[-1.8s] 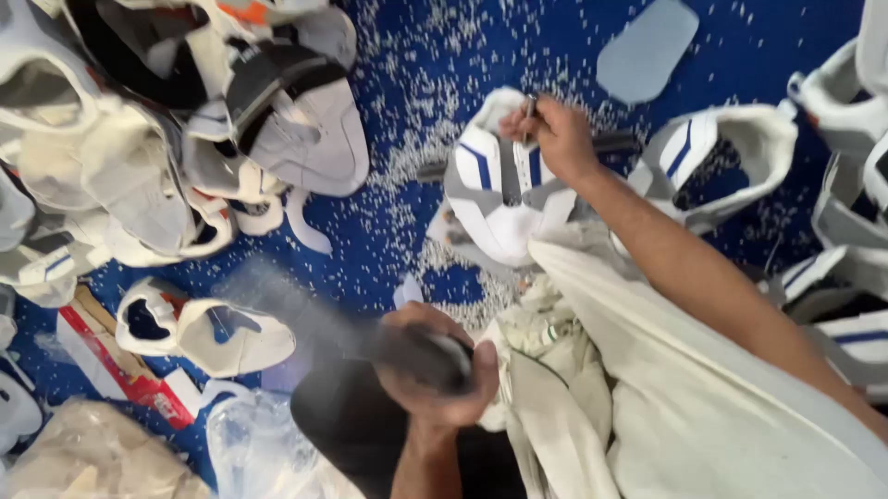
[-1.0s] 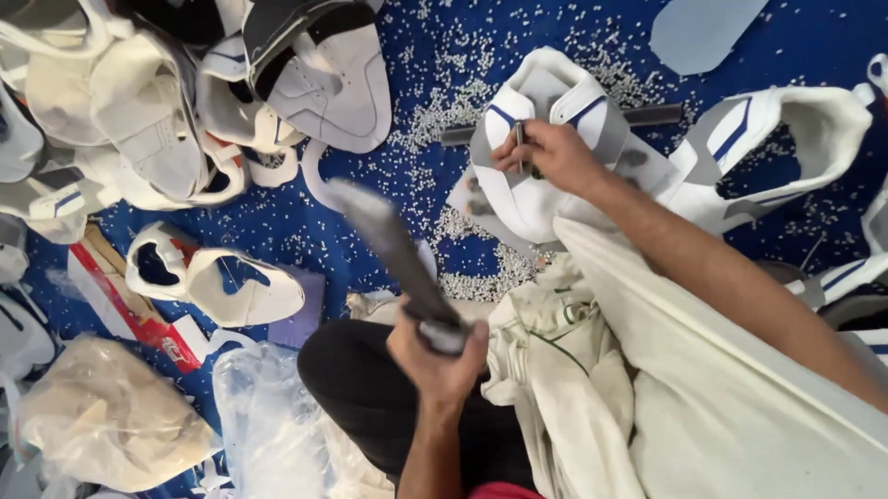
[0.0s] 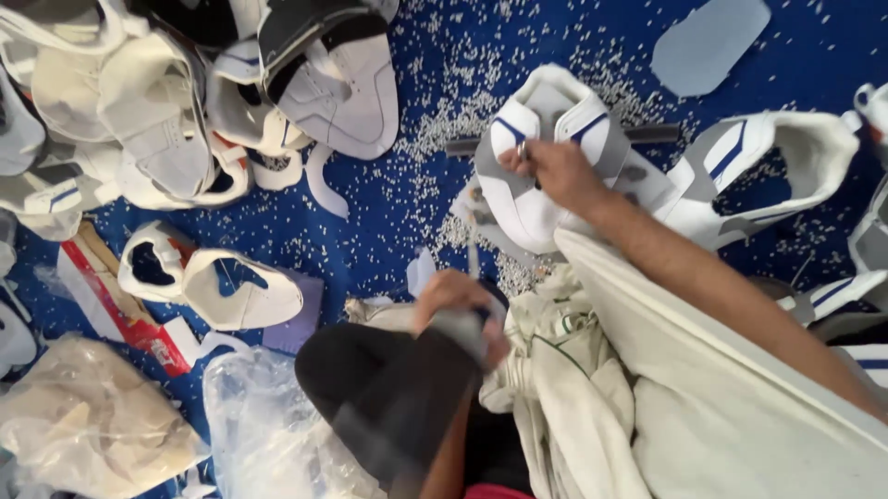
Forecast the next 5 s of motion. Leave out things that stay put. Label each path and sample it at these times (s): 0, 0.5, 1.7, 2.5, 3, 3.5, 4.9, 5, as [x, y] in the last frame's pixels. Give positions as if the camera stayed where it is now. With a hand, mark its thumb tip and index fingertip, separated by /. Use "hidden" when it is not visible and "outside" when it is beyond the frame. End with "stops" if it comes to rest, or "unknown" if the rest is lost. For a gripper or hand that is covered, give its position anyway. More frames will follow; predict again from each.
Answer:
flat metal striking bar with wrapped handle: [423, 388] [491, 376] [590, 232] [526, 351] [529, 309] stops
thin metal hole punch: [523, 154] [530, 136] [541, 105] [629, 98] [643, 155] [719, 193] hidden hidden
white and grey shoe upper with blue stripes: [547, 159] [547, 159] [547, 159] [547, 159] outside hidden hidden hidden
white and grey shoe upper with blue stripes: [749, 180] [749, 180] [749, 180] [749, 180] [749, 180] [733, 176] [548, 156] [547, 156]
left hand: [504, 311]/[473, 302] [504, 303]/[467, 285] [511, 275]/[482, 268] [463, 330]/[434, 315] [406, 39]/[393, 40] [439, 232]/[430, 219] [516, 232]/[537, 206] [521, 228]/[541, 201]
right hand: [521, 160]/[513, 160] [525, 139]/[513, 144] [529, 102]/[521, 105] [644, 77]/[622, 84] [646, 146]/[630, 148] [701, 210]/[728, 182] [576, 231]/[555, 185] [576, 228]/[563, 191]

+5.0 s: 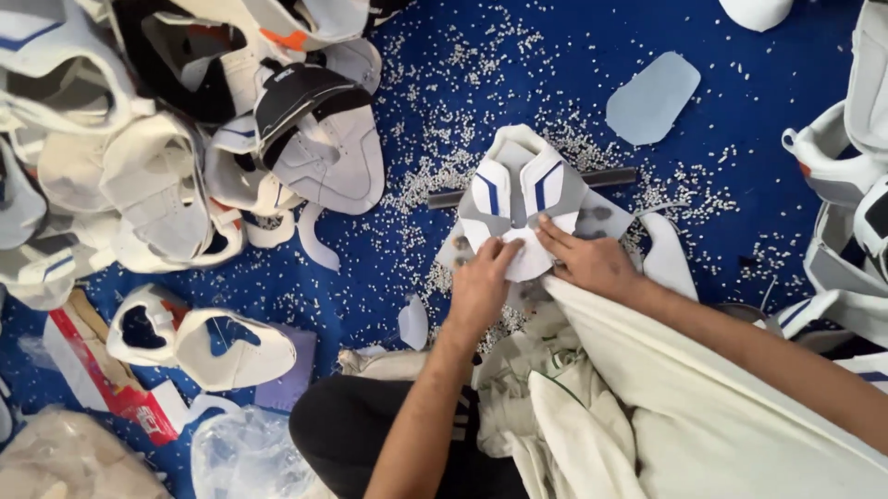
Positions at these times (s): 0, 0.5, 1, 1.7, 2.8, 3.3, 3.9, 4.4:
flat metal striking bar with wrapped handle: [465, 409] [465, 409] [469, 332] [429, 403] [496, 290] [510, 286] [525, 283] [557, 298]
thin metal hole punch: hidden hidden [530, 182] [527, 218] [539, 188] [536, 186] [536, 156] [543, 145]
left hand: [502, 273]/[518, 247] [537, 287]/[531, 266] [483, 384]/[448, 332] [502, 382]/[456, 348] [521, 327]/[494, 319] [518, 319]/[496, 308] [511, 320]/[483, 311] [511, 320]/[485, 313]
right hand: [555, 268]/[539, 235] [564, 248]/[549, 236] [527, 189]/[523, 191] [526, 226]/[508, 216] [530, 190]/[518, 189] [531, 191]/[517, 189] [533, 150]/[526, 157] [546, 131]/[539, 139]

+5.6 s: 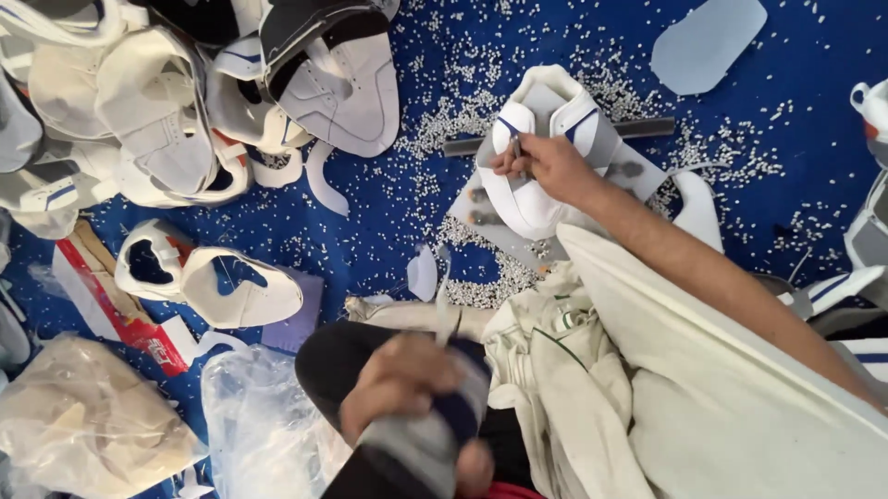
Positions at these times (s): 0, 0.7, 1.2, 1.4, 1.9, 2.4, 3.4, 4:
flat metal striking bar with wrapped handle: [409, 450] [357, 432] [480, 234] [422, 375] [442, 323] [421, 368] [471, 327] [476, 331]
thin metal hole punch: [516, 150] [526, 134] [535, 126] [528, 129] [528, 121] [529, 110] [619, 83] hidden
white and grey shoe upper with blue stripes: [541, 152] [541, 152] [541, 152] [541, 152] [541, 152] [541, 152] [541, 152] outside
left hand: [485, 441]/[423, 391] [493, 377]/[450, 350] [516, 294]/[479, 284] [504, 308]/[467, 292] [508, 284]/[479, 275] [510, 281]/[466, 255] [467, 338]/[439, 325] [349, 42]/[320, 23]
right hand: [520, 157]/[515, 165] [522, 142]/[515, 146] [526, 127]/[521, 129] [525, 136]/[514, 137] [525, 125]/[514, 124] [520, 116]/[516, 119] [638, 63]/[620, 77] [815, 98]/[849, 64]

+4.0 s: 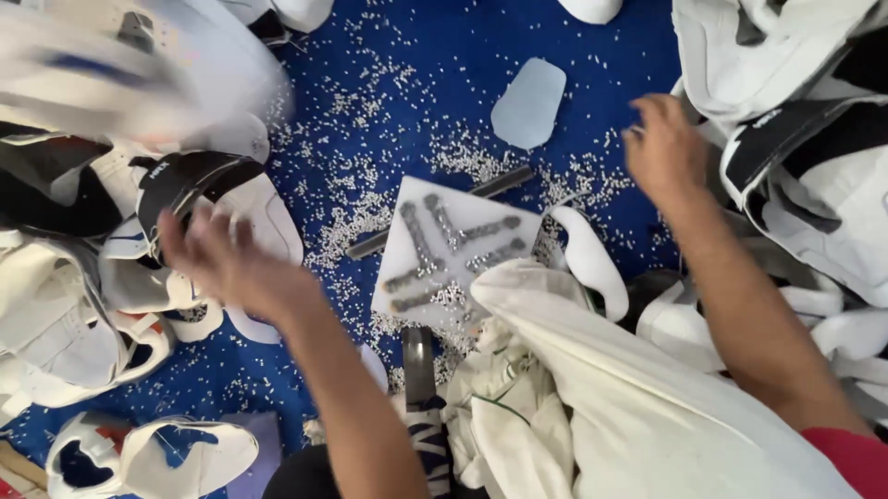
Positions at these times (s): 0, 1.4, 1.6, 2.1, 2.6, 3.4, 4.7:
flat metal striking bar with wrapped handle: [422, 395] [422, 395] [422, 395] [422, 395] [406, 404] [396, 318] [406, 309]
thin metal hole punch: hidden hidden hidden [438, 221] [436, 238] [448, 202] [433, 228]
left hand: [209, 219]/[180, 211] [425, 307]/[424, 274] [436, 317]/[446, 280] [461, 357]/[452, 330] [436, 430]/[393, 396] [442, 355]/[417, 355] [444, 352]/[421, 346]
right hand: [626, 138]/[636, 109] [474, 234]/[450, 226] [496, 267]/[465, 245] [433, 226]/[430, 226] [437, 244]/[434, 248] [438, 206]/[442, 218] [434, 235]/[423, 228]

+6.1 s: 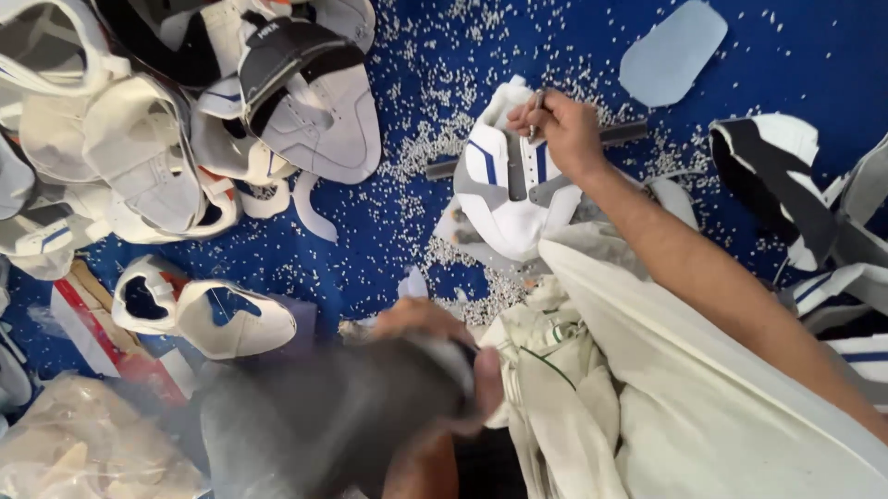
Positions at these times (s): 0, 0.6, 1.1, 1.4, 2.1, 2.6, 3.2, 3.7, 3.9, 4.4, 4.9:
flat metal striking bar with wrapped handle: [354, 409] [427, 250] [342, 454] [455, 256] [444, 268] [466, 251] [444, 253] [461, 240] [368, 418] [465, 308] [469, 327]
thin metal hole punch: [536, 116] [521, 130] [491, 177] [504, 176] [502, 158] [506, 156] [505, 130] [501, 129] [502, 116] [579, 102] [624, 122]
white and grey shoe upper with blue stripes: [516, 175] [516, 175] [516, 175] [516, 175] [516, 175] [516, 175] [516, 175] [516, 175] [516, 175] [516, 175] [508, 91]
left hand: [496, 336]/[424, 309] [478, 303]/[455, 297] [447, 425]/[395, 407] [491, 306]/[466, 300] [491, 317]/[463, 307] [498, 302]/[475, 297] [490, 299]/[462, 294] [492, 290]/[468, 284] [475, 354]/[446, 359] [482, 360]/[449, 355] [465, 111]/[445, 101]
right hand: [533, 107]/[527, 119] [523, 126]/[517, 128] [497, 184]/[481, 188] [500, 181]/[489, 180] [494, 156]/[490, 160] [494, 156]/[489, 163] [501, 131]/[493, 136] [498, 127]/[493, 133] [492, 117]/[490, 124] [579, 96]/[569, 105] [611, 131]/[597, 126]

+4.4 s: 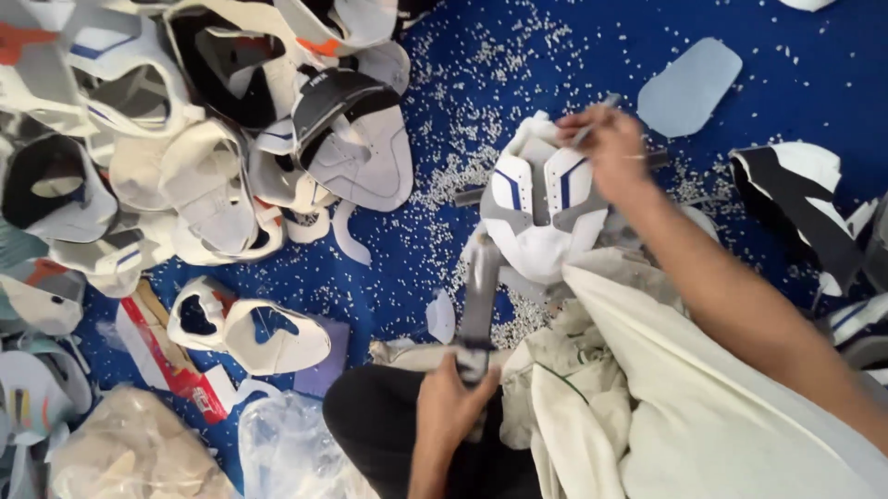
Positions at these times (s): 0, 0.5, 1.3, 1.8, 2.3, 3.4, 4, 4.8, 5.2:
flat metal striking bar with wrapped handle: [477, 316] [479, 334] [479, 334] [479, 334] [479, 334] [479, 334] [506, 273] [440, 322] [529, 234]
thin metal hole punch: [594, 121] [640, 140] [683, 164] [690, 183] hidden hidden [581, 163] [576, 188] [591, 160]
white and grey shoe upper with blue stripes: [542, 200] [525, 111] hidden hidden hidden hidden hidden hidden hidden
black and white shoe upper: [794, 208] [794, 208] [794, 208] [794, 208] [785, 194] [566, 179] [569, 170] stops
white square cutting board: [520, 281] [520, 281] [563, 193] [567, 192] [562, 202] [503, 208] stops
long dark metal base bar: [655, 161] [655, 161] [634, 146] [643, 156] [654, 148] stops
left hand: [497, 371]/[463, 366] [483, 130]/[464, 121] [505, 227]/[471, 195] [503, 215]/[483, 192] [500, 236]/[470, 208] [537, 256]/[553, 231] [523, 321]/[506, 278] [526, 373]/[456, 308] [545, 311]/[518, 298]
right hand: [595, 115]/[584, 124] [626, 149]/[613, 143] [671, 166]/[663, 152] [674, 178]/[666, 169] [801, 244]/[852, 226] [616, 244]/[591, 213] [572, 170]/[567, 171] [572, 195]/[561, 189] [580, 162]/[573, 166]

